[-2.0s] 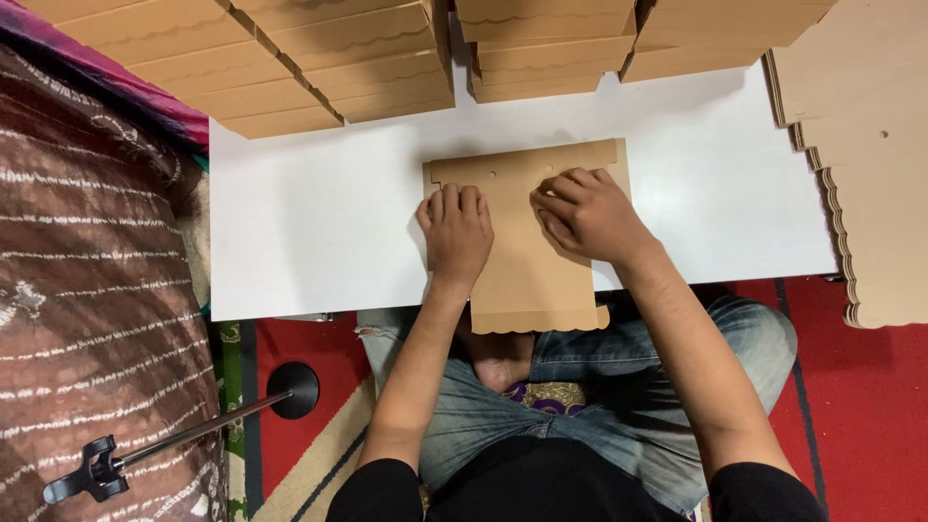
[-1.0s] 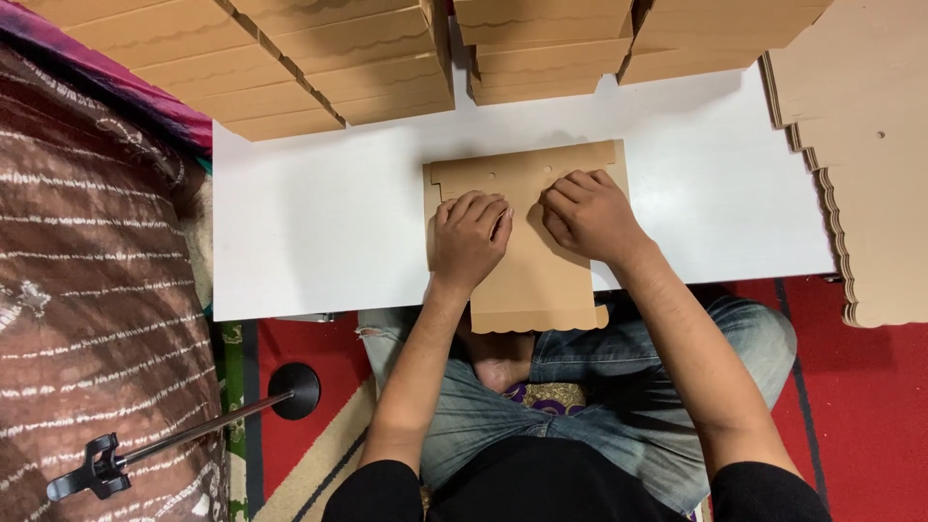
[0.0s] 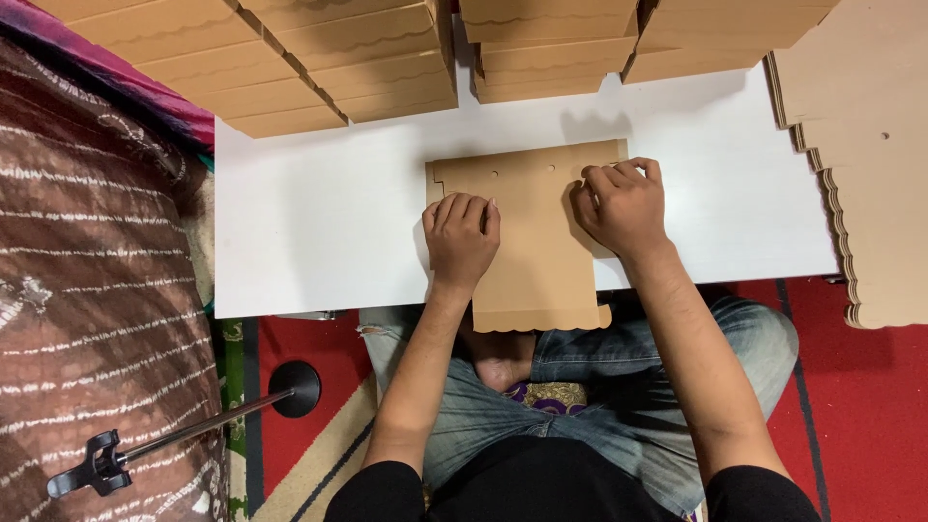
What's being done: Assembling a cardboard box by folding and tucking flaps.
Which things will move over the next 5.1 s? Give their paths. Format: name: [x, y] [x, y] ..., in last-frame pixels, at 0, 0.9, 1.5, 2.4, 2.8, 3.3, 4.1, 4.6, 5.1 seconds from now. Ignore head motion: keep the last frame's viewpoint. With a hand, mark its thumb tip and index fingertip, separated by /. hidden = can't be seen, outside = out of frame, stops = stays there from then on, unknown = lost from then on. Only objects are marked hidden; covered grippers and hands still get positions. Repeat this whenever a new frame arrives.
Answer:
left hand: [489, 202]/[487, 209] [517, 215]/[513, 197] [519, 216]/[515, 198] [510, 213]/[511, 197] [474, 212]/[475, 200] [468, 211]/[459, 202] [543, 218]/[530, 193] [494, 215]/[491, 197] [471, 211]/[466, 199]
right hand: [591, 186]/[587, 183] [544, 204]/[542, 201] [567, 193]/[571, 193] [569, 196]/[573, 198] [588, 190]/[592, 192] [580, 192]/[582, 196] [548, 203]/[548, 200] [569, 194]/[574, 199] [573, 195]/[577, 196]

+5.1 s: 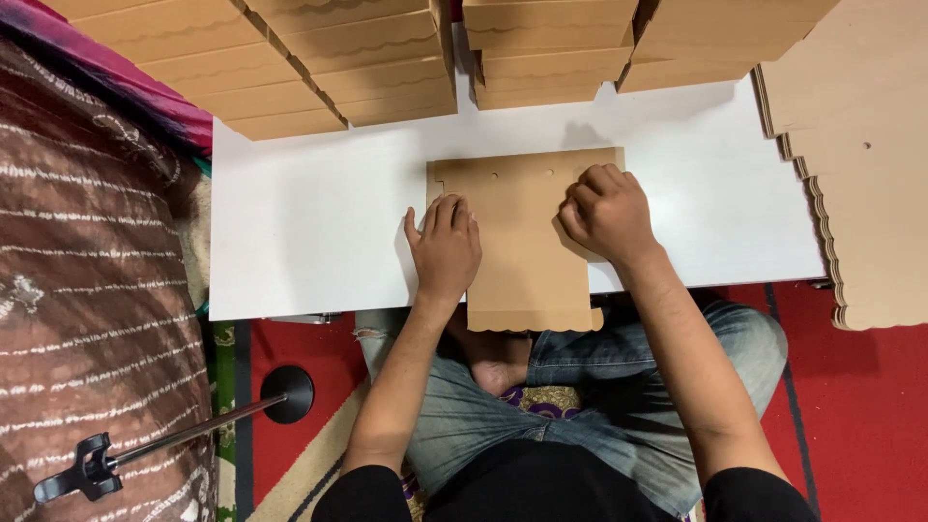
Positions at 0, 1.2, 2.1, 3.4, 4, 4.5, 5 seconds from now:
left hand: [471, 215]/[466, 203] [532, 190]/[518, 160] [513, 191]/[503, 161] [475, 223]/[465, 208] stops
right hand: [571, 200]/[575, 201] [552, 205]/[542, 175] [544, 212]/[531, 171] [562, 196]/[565, 163] [560, 205]/[559, 180] [570, 271]/[557, 241] [574, 322]/[562, 295]

